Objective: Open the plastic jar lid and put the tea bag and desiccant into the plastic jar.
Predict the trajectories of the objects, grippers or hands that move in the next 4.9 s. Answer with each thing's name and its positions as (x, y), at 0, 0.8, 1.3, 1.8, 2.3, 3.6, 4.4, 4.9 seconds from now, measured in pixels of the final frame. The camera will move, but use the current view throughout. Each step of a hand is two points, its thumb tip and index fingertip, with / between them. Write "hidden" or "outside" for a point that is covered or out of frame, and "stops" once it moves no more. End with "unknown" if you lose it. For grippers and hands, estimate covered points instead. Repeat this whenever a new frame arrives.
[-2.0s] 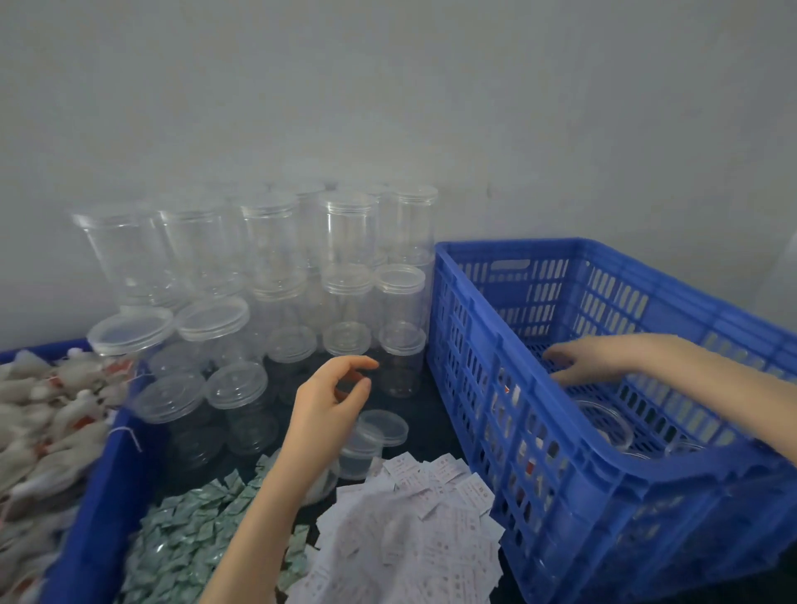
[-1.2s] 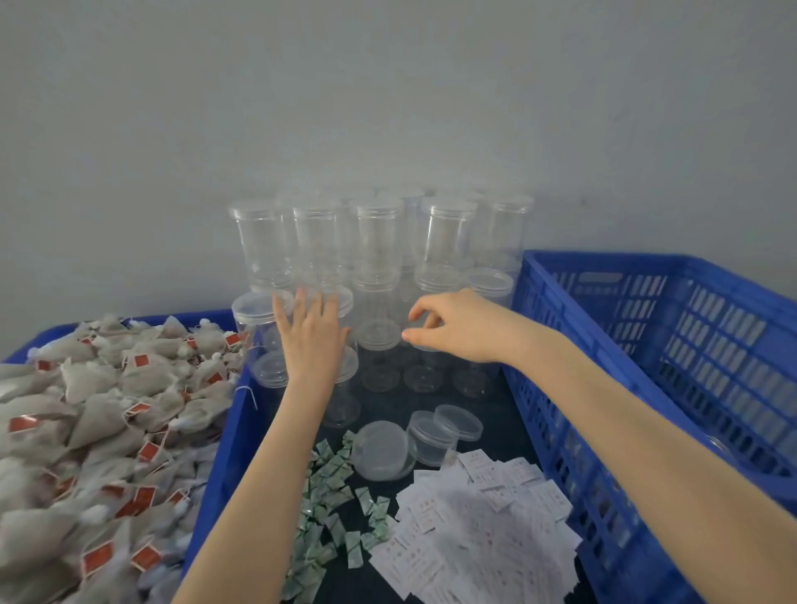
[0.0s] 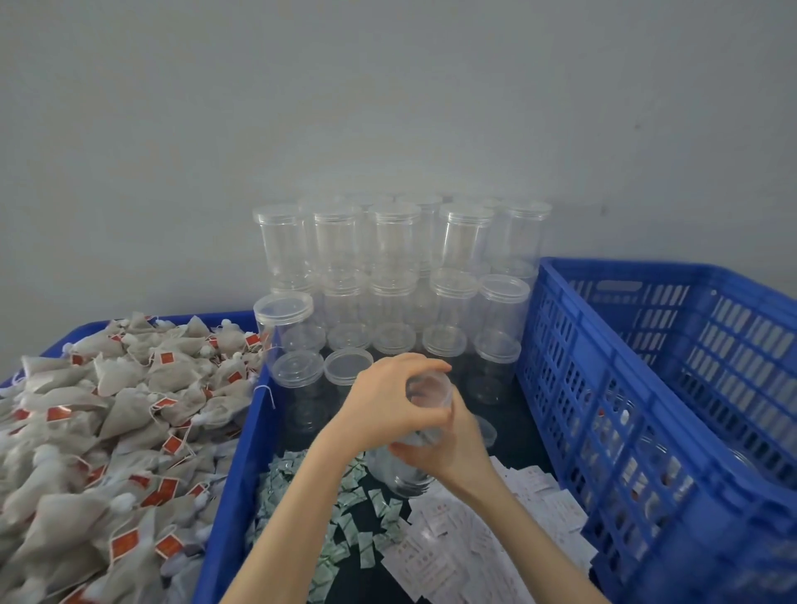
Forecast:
clear plastic jar: (415, 442) (410, 443) (403, 452) (410, 432) (402, 434) (403, 440) (511, 424) (499, 409)
clear plastic jar lid: (423, 389) (418, 389) (410, 405) (417, 386) (400, 386) (400, 394) (434, 413) (457, 425)
left hand: (448, 409)/(458, 367) (437, 425)/(432, 341) (424, 433)/(411, 342) (420, 433)/(410, 349) (442, 396)/(381, 332) (433, 397)/(389, 350) (488, 392)/(462, 369) unknown
right hand: (378, 445)/(408, 384) (378, 443)/(411, 386) (384, 479)/(407, 401) (384, 439)/(424, 377) (361, 453)/(400, 387) (368, 464)/(398, 402) (471, 440)/(524, 378) (460, 428)/(508, 364)

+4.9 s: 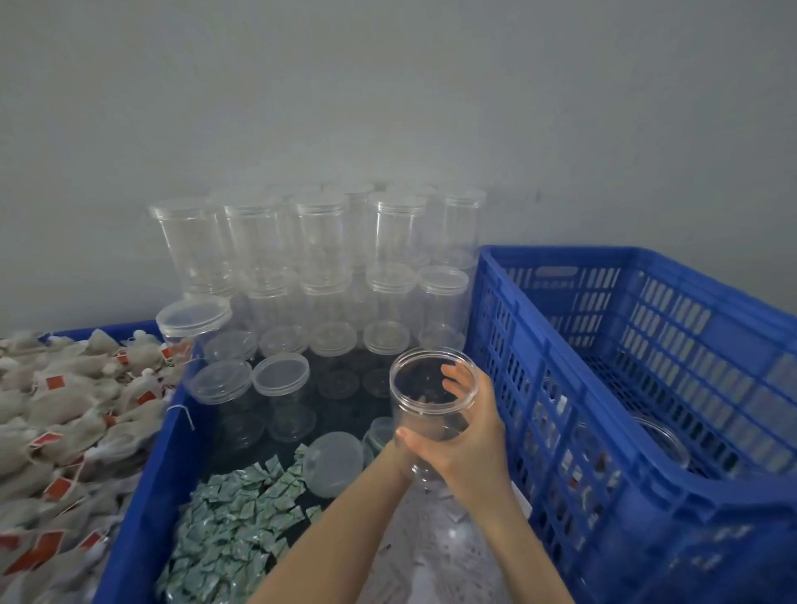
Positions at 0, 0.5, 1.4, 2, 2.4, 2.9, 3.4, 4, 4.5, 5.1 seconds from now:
clear plastic jar: (433, 413) (369, 405) (200, 514) (183, 535) (179, 534) (186, 538) (182, 538) (182, 538) (180, 541) (173, 541)
white tea bag with red tag: hidden hidden hidden (92, 405) (127, 440) (199, 524) (199, 544) (203, 541) (198, 543) hidden
white tea bag with red tag: hidden hidden hidden hidden hidden hidden (1, 454) (10, 447) (19, 440) (139, 462)
right hand: (391, 438)/(441, 364) (332, 425)/(378, 350) (151, 563)/(210, 447) (138, 583)/(189, 474) (134, 579)/(189, 467) (145, 579)/(194, 466) (138, 590)/(190, 478) (140, 590)/(189, 480) (137, 596)/(185, 483) (122, 597)/(182, 478)

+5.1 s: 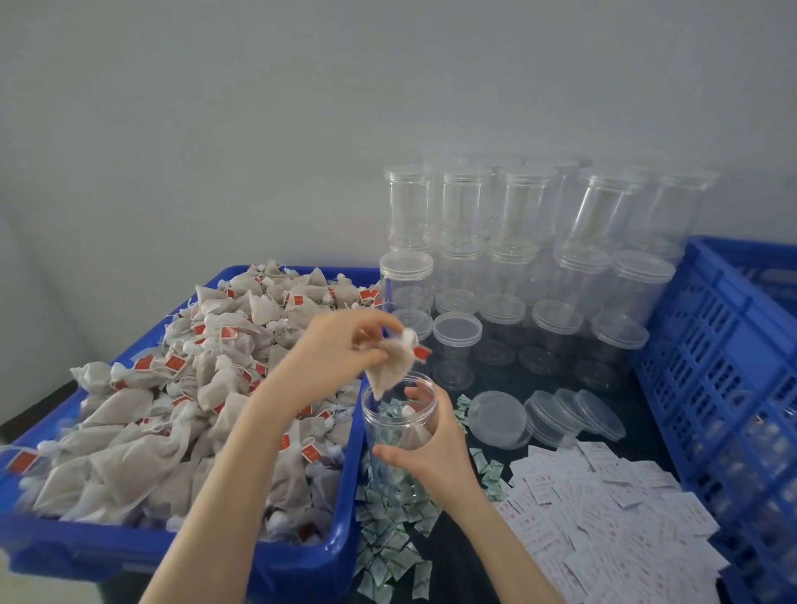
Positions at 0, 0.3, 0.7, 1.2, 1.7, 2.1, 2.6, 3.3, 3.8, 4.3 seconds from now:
white tea bag with red tag: (390, 364) (408, 421) hidden hidden hidden hidden hidden hidden hidden hidden
white tea bag with red tag: hidden hidden hidden hidden hidden (349, 336) (413, 417) hidden hidden hidden
white tea bag with red tag: hidden hidden hidden hidden hidden hidden hidden hidden (322, 332) (411, 403)
left hand: (386, 350)/(409, 330) (413, 397)/(433, 390) (316, 389)/(319, 383) (297, 373)/(303, 365) (297, 360)/(296, 352) (334, 315)/(343, 301) (401, 397)/(416, 401) (314, 350)/(313, 334) (307, 329)/(317, 324) (414, 378)/(430, 384)

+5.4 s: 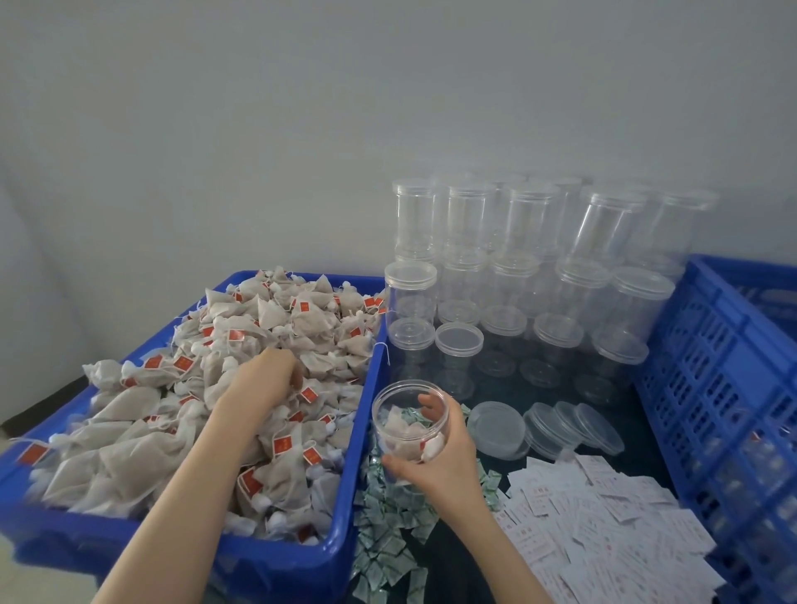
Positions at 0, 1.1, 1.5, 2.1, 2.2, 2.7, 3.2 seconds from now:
clear plastic jar: (410, 436) (417, 430) (417, 430) (437, 434) (444, 436) (446, 446) (465, 438)
white tea bag with red tag: hidden hidden (341, 292) (443, 385) (440, 393) (451, 436) hidden
left hand: (283, 382)/(298, 385) (312, 329)/(305, 313) (340, 291)/(344, 287) (446, 393)/(462, 386) (436, 399)/(446, 404) (441, 443)/(455, 437) (464, 418)/(481, 428)
right hand: (378, 467)/(417, 396) (387, 463)/(425, 394) (391, 461)/(425, 393) (405, 450)/(441, 399) (411, 448)/(451, 394) (413, 466)/(449, 402) (432, 460)/(470, 398)

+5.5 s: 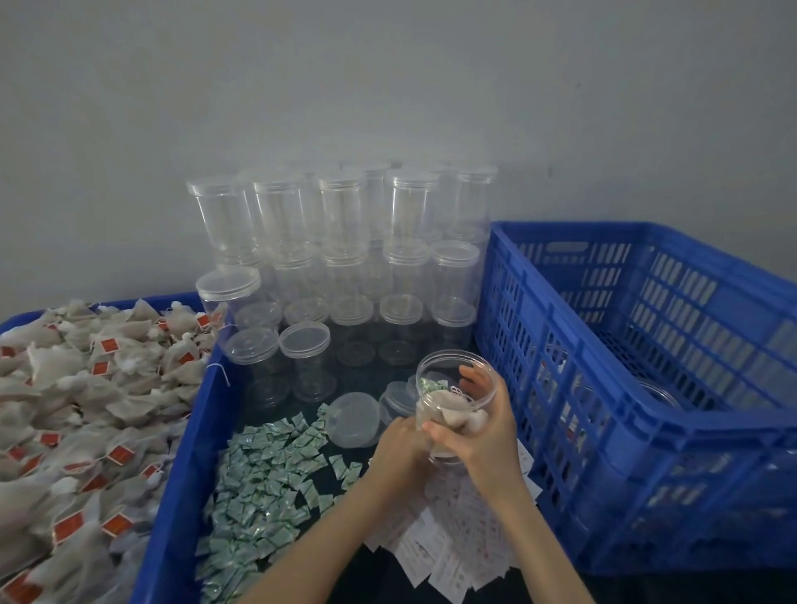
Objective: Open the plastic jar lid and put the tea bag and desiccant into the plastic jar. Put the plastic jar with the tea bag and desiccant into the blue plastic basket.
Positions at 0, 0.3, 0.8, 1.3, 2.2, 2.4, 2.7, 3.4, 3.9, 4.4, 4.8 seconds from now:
clear plastic jar: (452, 405) (464, 399) (438, 414) (435, 407) (401, 389) (414, 323) (535, 203) (617, 335) (606, 375) (606, 377) (603, 368)
small green desiccant packet: (433, 386) (445, 380) (424, 398) (409, 393) hidden hidden hidden hidden hidden hidden hidden
white printed paper slip: hidden hidden (413, 355) (433, 394) (400, 368) hidden hidden hidden hidden hidden hidden
left hand: (412, 453)/(433, 427) (407, 436)/(412, 435) (392, 352)/(399, 352) (396, 379)/(430, 355) (420, 420)/(384, 325) (399, 354)/(356, 293) (422, 367)/(442, 352) (428, 403)/(450, 397) (416, 404)/(444, 399) (418, 397)/(442, 391) (388, 380)/(409, 373)
right hand: (420, 428)/(460, 367) (430, 424)/(474, 362) (405, 445)/(443, 378) (402, 440)/(441, 368) (365, 385)/(404, 310) (385, 304)/(430, 241) (528, 143)/(558, 129) (583, 313)/(627, 285) (590, 379)/(588, 341) (584, 378)/(581, 333) (555, 304)/(545, 296)

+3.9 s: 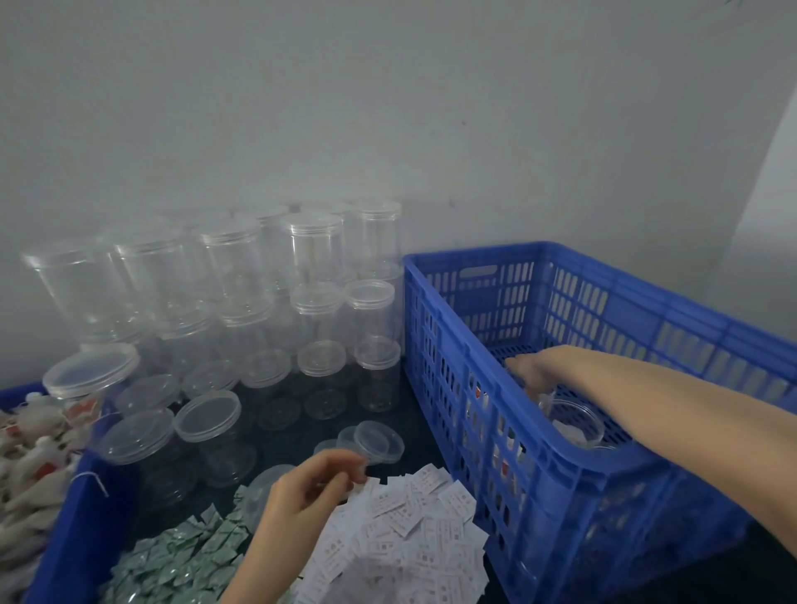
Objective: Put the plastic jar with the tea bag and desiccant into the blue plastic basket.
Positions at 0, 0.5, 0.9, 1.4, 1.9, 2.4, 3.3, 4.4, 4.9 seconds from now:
clear plastic jar with lid: (110, 400) (110, 400) (110, 400) (110, 400) (108, 398) (104, 397) (264, 449) (302, 447) (298, 466)
left hand: (339, 480)/(367, 470) (339, 472)/(364, 462) (302, 460)/(323, 449) (226, 438)/(223, 401) (144, 375)/(24, 362) (133, 372)/outside (280, 407)/(241, 380) (287, 435)/(220, 359) (310, 474)/(220, 398)
right hand: (516, 404)/(509, 364) (511, 404)/(502, 357) (472, 339)/(462, 329) (269, 379)/(259, 359) (231, 453)/(222, 435) (224, 445)/(216, 409) (195, 498)/(249, 419) (247, 494)/(298, 407) (243, 509)/(293, 426)

